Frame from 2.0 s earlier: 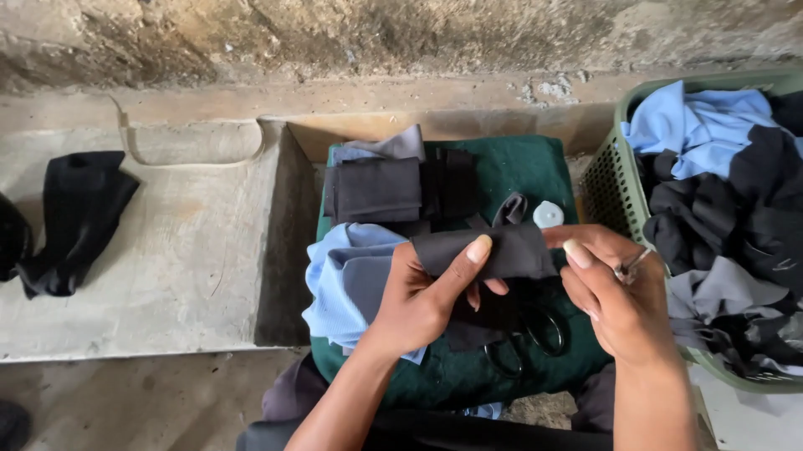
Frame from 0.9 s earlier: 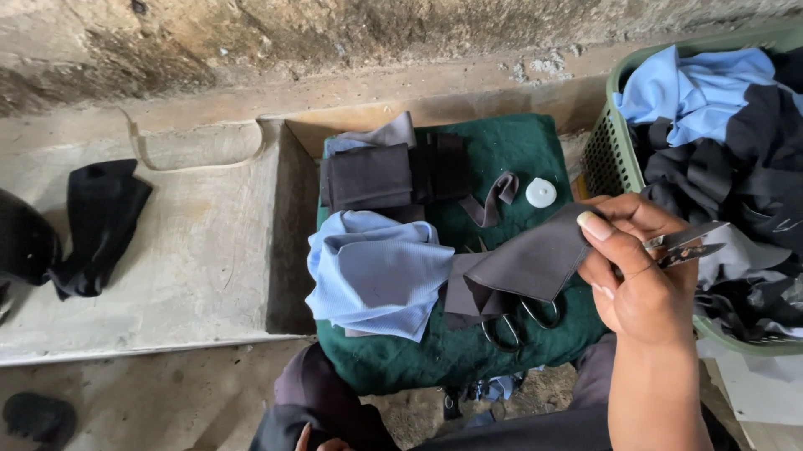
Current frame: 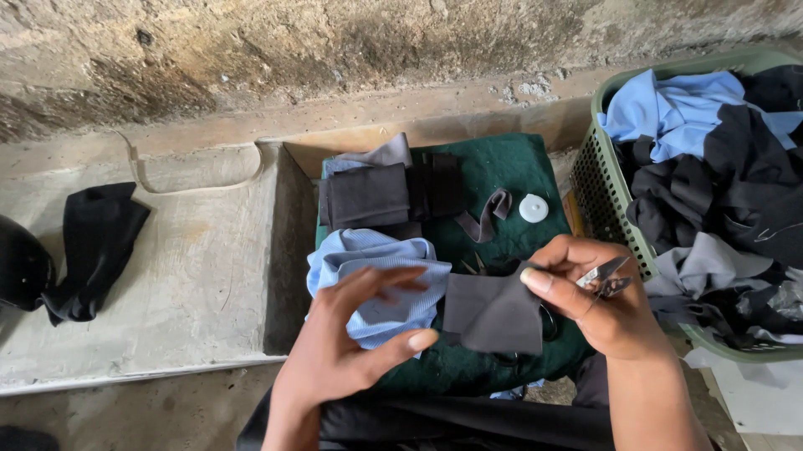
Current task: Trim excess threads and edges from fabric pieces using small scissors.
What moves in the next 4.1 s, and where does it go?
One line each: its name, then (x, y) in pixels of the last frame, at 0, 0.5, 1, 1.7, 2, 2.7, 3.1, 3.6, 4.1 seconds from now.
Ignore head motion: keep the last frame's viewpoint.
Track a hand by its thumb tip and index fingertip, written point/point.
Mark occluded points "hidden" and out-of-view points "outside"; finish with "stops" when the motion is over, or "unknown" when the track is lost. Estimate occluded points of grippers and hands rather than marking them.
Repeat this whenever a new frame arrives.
dark grey fabric piece: (496, 312) (475, 329) (466, 282) (460, 280) (464, 294) (466, 334) (465, 331) (461, 283) (475, 271)
small thread snips: (602, 281) (592, 280) (583, 310) (579, 299) (589, 306) (570, 283) (599, 277) (590, 283) (592, 276)
left hand: (429, 332)/(425, 271) (490, 300)/(451, 316) (489, 309)/(465, 299) (494, 299)/(459, 283) (455, 267)/(434, 282) (483, 300)/(489, 302) (486, 304)/(481, 316) (442, 246)/(452, 234) (500, 282)/(486, 277)
right hand: (532, 278)/(530, 288) (524, 273)/(506, 269) (507, 299)/(520, 310) (504, 284)/(515, 284) (510, 285)/(517, 284) (491, 295)/(499, 256) (529, 245)/(524, 259) (511, 271)/(530, 290) (515, 256)/(524, 259)

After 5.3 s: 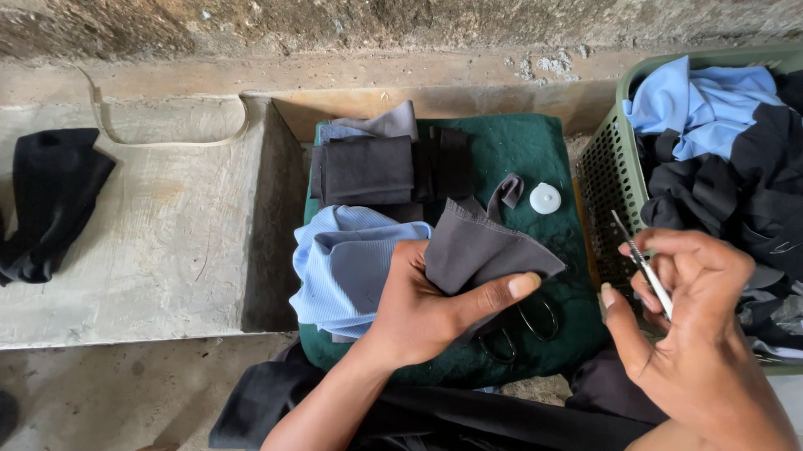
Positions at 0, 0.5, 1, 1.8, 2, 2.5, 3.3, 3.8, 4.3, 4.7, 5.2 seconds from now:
dark grey fabric piece: (487, 257) (480, 261) (498, 302) (516, 253) (516, 257) (489, 280) (511, 288) (524, 298) (512, 284) (496, 283) (492, 280)
small thread snips: (642, 263) (627, 245) (610, 249) (622, 240) (611, 253) (585, 290) (595, 252) (606, 244) (632, 264) (609, 318) (595, 314)
left hand: (527, 281)/(488, 305) (510, 263)/(516, 259) (525, 278)/(542, 307) (473, 231)/(480, 226) (518, 286)/(513, 239) (528, 318)/(472, 249) (541, 328)/(533, 251) (558, 343)/(560, 247) (548, 331)/(517, 218) (541, 324)/(479, 210) (540, 325)/(468, 197)
right hand: (613, 295)/(664, 254) (584, 279)/(612, 313) (561, 279)/(568, 272) (573, 273)/(585, 274) (561, 291)/(572, 301) (541, 335)/(558, 340) (554, 295)/(572, 303) (564, 282)/(577, 280) (630, 278)/(669, 323) (579, 321)/(565, 306) (615, 332)/(581, 255)

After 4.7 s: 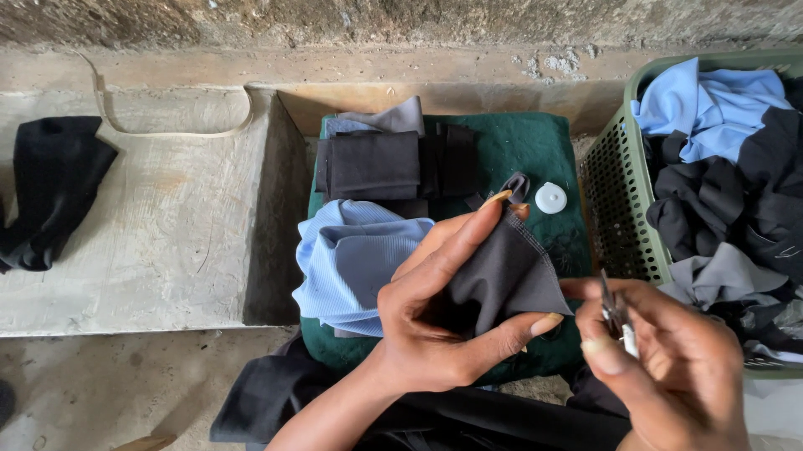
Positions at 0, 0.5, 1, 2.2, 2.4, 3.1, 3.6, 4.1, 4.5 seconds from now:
dark grey fabric piece: (506, 278) (502, 274) (493, 270) stops
small thread snips: (616, 316) (602, 312) (601, 317) (583, 316) stops
left hand: (550, 320)/(491, 203) (550, 321)/(480, 190) (544, 314)/(454, 190) stops
right hand: (586, 319)/(571, 303) (624, 329)/(589, 253) (626, 305)/(582, 312) (587, 309)/(593, 370) (588, 306)/(583, 361) (586, 305)/(588, 364) (587, 309)/(580, 356) (587, 307)/(564, 321) (583, 306)/(570, 336)

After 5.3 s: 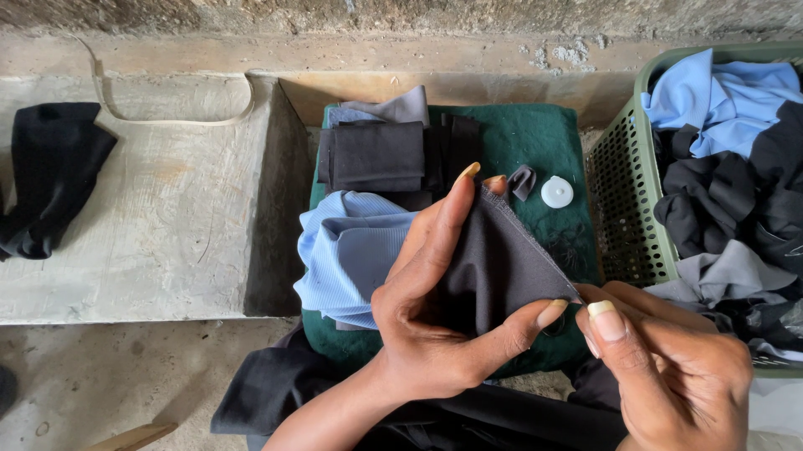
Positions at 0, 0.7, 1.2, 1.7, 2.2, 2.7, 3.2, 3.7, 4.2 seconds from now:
right hand: (595, 302)/(602, 358) (598, 303)/(585, 338) (598, 301)/(578, 329) (595, 295)/(572, 322) (595, 296)/(594, 354) (603, 303)/(577, 336) (597, 302)/(592, 352) (594, 296)/(601, 362) (596, 296)/(559, 314)

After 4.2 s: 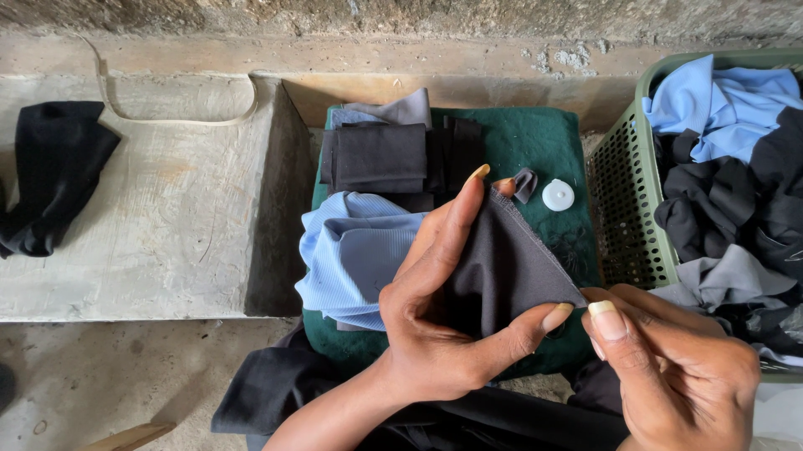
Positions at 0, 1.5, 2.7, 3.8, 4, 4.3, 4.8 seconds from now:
dark grey fabric piece: (508, 268) (507, 275) (504, 284) stops
small thread snips: (590, 307) (650, 313) (596, 322) (593, 318) stops
left hand: (562, 310)/(471, 182) (558, 307)/(497, 174) (556, 309)/(498, 182) stops
right hand: (597, 297)/(561, 316) (605, 300)/(602, 332) (605, 311)/(570, 333) (598, 307)/(574, 344) (596, 307)/(599, 374) (596, 307)/(580, 355) (594, 308)/(573, 349)

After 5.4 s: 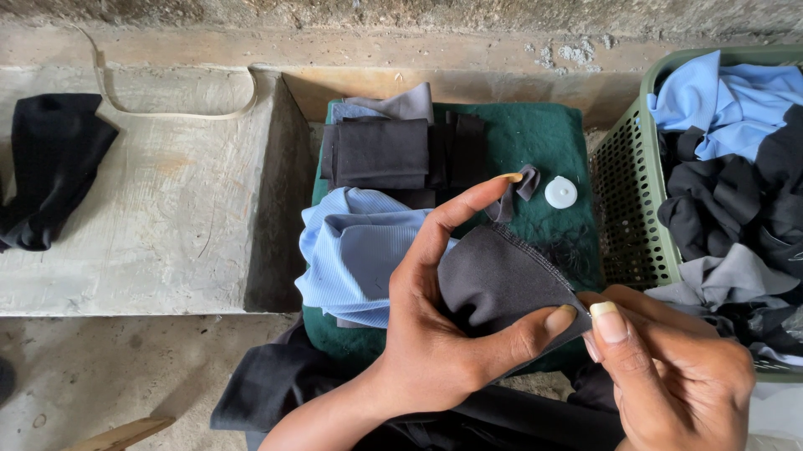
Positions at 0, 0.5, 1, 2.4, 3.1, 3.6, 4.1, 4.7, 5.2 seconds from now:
dark grey fabric piece: (506, 286) (504, 283) (505, 283) (504, 285) (505, 285) (507, 283) (517, 290) (531, 309) (528, 298)
small thread snips: (590, 314) (593, 317) (590, 315) (593, 319) (631, 325) (682, 300) (657, 316) (673, 303) (648, 311)
left hand: (559, 311)/(502, 186) (557, 308)/(496, 185) (557, 311)/(498, 186) (559, 313)/(501, 191) (562, 309)/(506, 190) (560, 308)/(509, 196) (550, 285)/(505, 197) (566, 310)/(558, 250) (574, 329)/(551, 225)
right hand: (596, 305)/(623, 391) (602, 309)/(604, 371) (594, 305)/(623, 381) (601, 307)/(591, 357) (568, 316)/(585, 292) (637, 279)/(620, 311) (601, 298)/(603, 348) (633, 301)/(610, 287) (646, 333)/(598, 275)

